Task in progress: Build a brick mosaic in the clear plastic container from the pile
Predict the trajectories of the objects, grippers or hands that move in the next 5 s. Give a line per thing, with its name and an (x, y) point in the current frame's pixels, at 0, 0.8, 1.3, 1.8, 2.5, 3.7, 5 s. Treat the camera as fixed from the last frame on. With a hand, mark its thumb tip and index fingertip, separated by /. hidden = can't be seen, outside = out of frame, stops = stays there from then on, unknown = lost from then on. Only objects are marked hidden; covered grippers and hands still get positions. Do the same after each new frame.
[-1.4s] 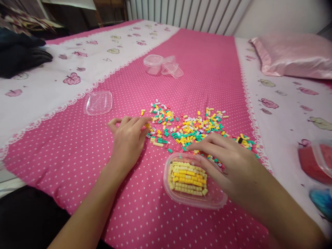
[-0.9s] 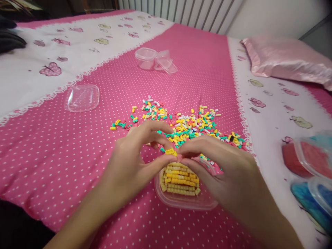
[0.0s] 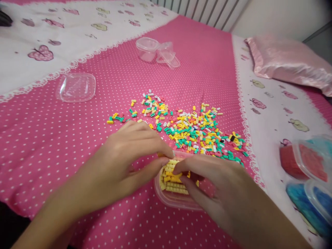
left hand: (168, 159)/(172, 162) (168, 158)/(171, 160) (168, 158)/(172, 161) (170, 162)/(174, 160) (183, 174)/(171, 166) (168, 156)/(165, 160) (133, 130)/(136, 132)
right hand: (187, 178)/(177, 184) (179, 175)/(173, 185) (171, 177)/(174, 184) (180, 171)/(177, 180) (191, 173)/(183, 177) (181, 183)/(179, 187) (189, 174)/(188, 185)

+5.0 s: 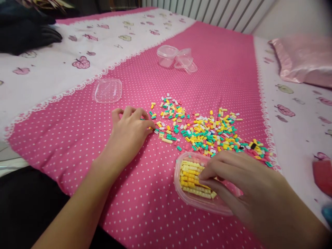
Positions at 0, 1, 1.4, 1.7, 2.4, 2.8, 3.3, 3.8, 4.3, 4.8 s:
yellow toy brick: (150, 128) (199, 171) hidden hidden hidden hidden hidden hidden hidden hidden
left hand: (153, 129)/(155, 130) (212, 180)/(198, 172) (214, 190)/(197, 179) (184, 135)/(182, 148) (207, 170)/(196, 166) (207, 169)/(202, 167) (215, 186)/(206, 175) (201, 224)/(200, 188) (207, 217)/(197, 187) (206, 216)/(200, 188)
right hand: (208, 173)/(206, 184) (207, 170)/(204, 178) (214, 176)/(211, 184) (193, 170)/(190, 171) (216, 173)/(213, 176) (213, 167)/(211, 168) (214, 172)/(215, 178) (201, 174)/(206, 183) (203, 172)/(204, 182) (206, 173)/(204, 183)

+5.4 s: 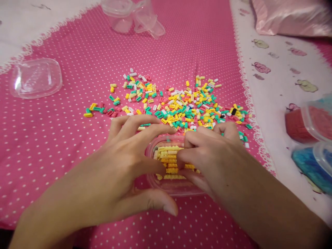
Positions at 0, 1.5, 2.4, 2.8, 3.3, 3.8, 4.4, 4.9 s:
left hand: (183, 216)/(180, 175) (176, 200)/(163, 166) (174, 192)/(167, 162) (172, 186)/(169, 158) (174, 185)/(171, 161) (172, 183)/(168, 163) (175, 190)/(165, 168) (177, 193)/(171, 168)
right hand: (178, 158)/(183, 168) (181, 153)/(174, 160) (179, 160)/(176, 170) (178, 162)/(173, 169) (179, 161)/(174, 170) (180, 161)/(176, 172) (191, 153)/(183, 167) (191, 161)/(190, 177)

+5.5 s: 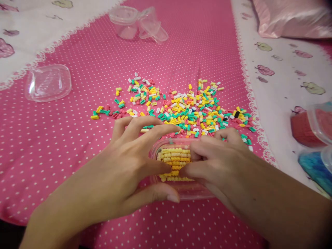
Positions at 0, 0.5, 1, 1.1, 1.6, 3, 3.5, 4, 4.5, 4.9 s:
left hand: (181, 197)/(178, 172) (181, 204)/(179, 178) (170, 192)/(167, 168) (143, 155)/(149, 142) (93, 123)/(93, 118) (182, 200)/(176, 176) (180, 218)/(182, 175) (180, 209)/(185, 169) (182, 211)/(186, 168) (168, 189)/(185, 151)
right hand: (190, 164)/(191, 181) (190, 164)/(192, 179) (192, 165)/(181, 178) (198, 164)/(181, 176) (190, 162)/(181, 170) (200, 165)/(199, 173) (193, 161)/(193, 172) (192, 158)/(195, 172) (191, 156)/(194, 171) (194, 152)/(194, 156)

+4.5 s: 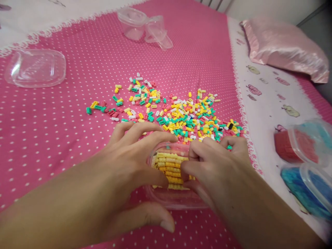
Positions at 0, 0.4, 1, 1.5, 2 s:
left hand: (178, 225)/(184, 176) (162, 198)/(185, 158) (139, 214)/(159, 116) (170, 96)/(166, 98) (173, 130)/(169, 133)
right hand: (187, 163)/(190, 180) (193, 160)/(193, 163) (226, 89)/(225, 79) (208, 104)/(203, 105) (199, 120)/(194, 123)

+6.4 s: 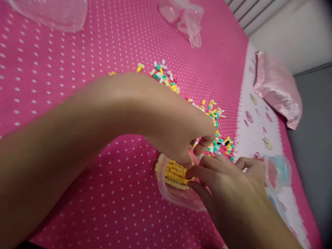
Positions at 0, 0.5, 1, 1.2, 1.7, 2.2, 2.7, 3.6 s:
yellow toy brick: hidden hidden hidden hidden hidden (186, 103) (203, 114) (206, 119)
left hand: (189, 146)/(194, 134) (155, 87)/(161, 91) (186, 116)/(193, 114) (186, 113)/(186, 113) (180, 102)/(181, 106) (180, 101)/(182, 106) (200, 113)/(197, 111) (214, 123)/(203, 119)
right hand: (203, 173)/(194, 184) (210, 149)/(204, 147) (203, 118)/(209, 99) (197, 119)/(193, 107) (194, 119)/(189, 118) (197, 119)/(187, 115) (210, 113)/(203, 109) (210, 118)/(206, 120)

